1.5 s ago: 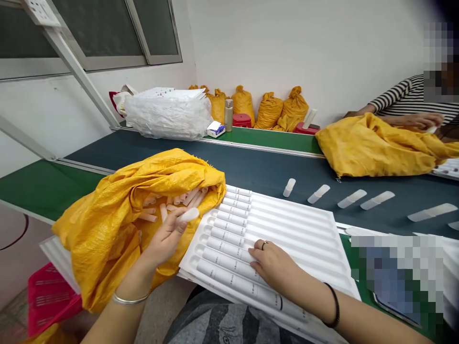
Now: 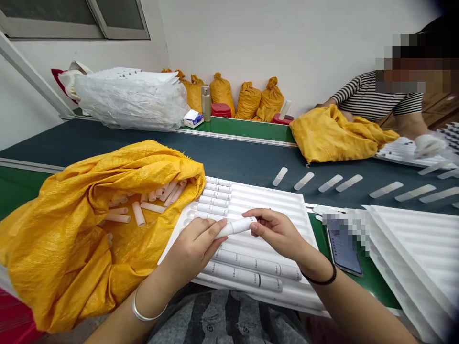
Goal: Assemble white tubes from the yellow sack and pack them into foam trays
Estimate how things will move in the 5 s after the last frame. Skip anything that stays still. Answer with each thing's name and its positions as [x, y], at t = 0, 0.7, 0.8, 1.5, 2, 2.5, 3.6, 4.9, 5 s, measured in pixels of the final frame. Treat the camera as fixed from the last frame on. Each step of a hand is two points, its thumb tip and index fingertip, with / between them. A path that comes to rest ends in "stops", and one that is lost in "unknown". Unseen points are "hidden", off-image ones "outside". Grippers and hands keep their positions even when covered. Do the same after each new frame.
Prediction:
white printed tube: [242, 226] [229, 235] [225, 235] [267, 168] [303, 172] stops
translucent inner tube: [223, 230] [215, 241] [210, 243] hidden hidden hidden hidden hidden hidden
white printed tube: [290, 272] [290, 272] [290, 272] [290, 272] [294, 272] [278, 239] [254, 225] [253, 224] [255, 222]
translucent inner tube: hidden hidden hidden hidden [181, 215] [227, 222] [230, 227] [236, 224] [235, 222]
left hand: [219, 239]/[229, 221] [219, 248]/[225, 223] [213, 248]/[220, 225] unknown
right hand: [250, 224]/[243, 217] [232, 244]/[222, 234] [224, 246]/[215, 236] [259, 173]/[264, 173] [296, 268]/[291, 267] [288, 252]/[283, 242] [264, 230]/[254, 217] [259, 218]/[248, 213] [258, 227]/[250, 209]

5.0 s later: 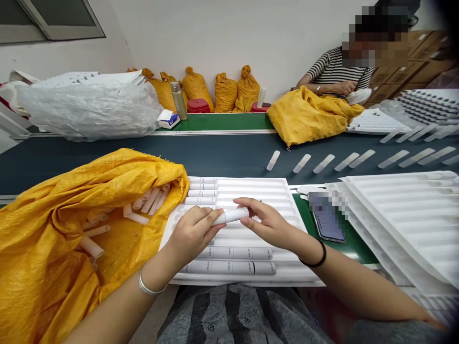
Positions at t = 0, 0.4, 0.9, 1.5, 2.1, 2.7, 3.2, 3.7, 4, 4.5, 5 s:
white printed tube: [237, 215] [235, 217] [252, 158] [273, 156] stops
translucent inner tube: [219, 219] [223, 229] hidden hidden hidden hidden hidden hidden hidden hidden hidden
white printed tube: [260, 253] [260, 253] [260, 253] [261, 252] [266, 232] [260, 228] [224, 204] [246, 160] stops
translucent inner tube: hidden hidden hidden [173, 214] [219, 236] [226, 238] hidden hidden hidden hidden hidden
white printed tube: [240, 252] [240, 252] [240, 252] [240, 252] [240, 252] [240, 252] [240, 252] [240, 252] [240, 252] [239, 224] [231, 220]
translucent inner tube: hidden hidden hidden hidden hidden hidden hidden hidden hidden [184, 223] [210, 226]
left hand: [221, 225]/[226, 211] [223, 235]/[232, 216] unknown
right hand: [241, 219]/[233, 202] [240, 228]/[230, 219] [249, 165]/[250, 163] [271, 254]/[266, 254] [263, 243]/[255, 231] [254, 240]/[243, 227] [237, 203]/[235, 199] [245, 169]/[250, 166] [239, 207]/[239, 202] [237, 232]/[231, 222] [245, 225]/[229, 215]

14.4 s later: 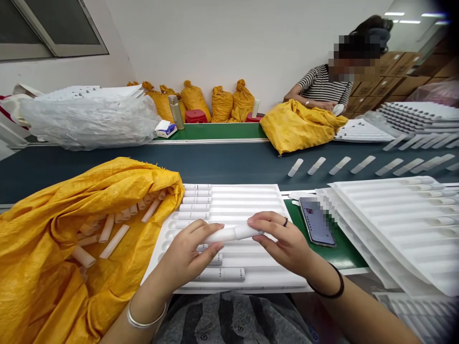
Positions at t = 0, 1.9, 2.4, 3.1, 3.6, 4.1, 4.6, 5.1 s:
white printed tube: [248, 230] [247, 217] [276, 165] [269, 165] stops
white printed tube: hidden hidden hidden [223, 268] [207, 238] [221, 225] [252, 164] [252, 166]
translucent inner tube: hidden hidden hidden [151, 224] [211, 241] [215, 239] hidden hidden
left hand: [218, 244]/[224, 227] [193, 230]/[189, 203] unknown
right hand: [256, 237]/[248, 225] [240, 233]/[240, 223] [272, 171]/[275, 171] [246, 271]/[235, 265] [236, 243]/[225, 230] [239, 240]/[229, 227] [250, 173]/[252, 170] [249, 189]/[248, 190]

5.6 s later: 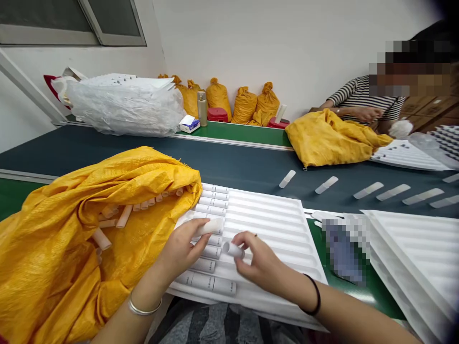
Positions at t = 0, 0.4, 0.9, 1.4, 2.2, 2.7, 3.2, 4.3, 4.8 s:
white printed tube: [234, 250] [240, 233] [244, 236] [244, 238] [244, 241] [242, 195] [278, 177] [293, 187] [293, 187]
translucent inner tube: [210, 226] [219, 236] [224, 238] [223, 242] [224, 244] hidden hidden hidden hidden
left hand: [207, 235]/[210, 223] [220, 245]/[227, 228] [222, 248]/[227, 229] [227, 251]/[231, 238] [227, 254]/[231, 237] [197, 229]/[197, 208] unknown
right hand: [238, 257]/[235, 248] [252, 238]/[243, 229] [250, 240]/[243, 227] [252, 246]/[243, 232] [250, 246]/[241, 232] [251, 202]/[251, 196] [269, 184]/[272, 186] [253, 238]/[238, 231] [242, 232]/[233, 225]

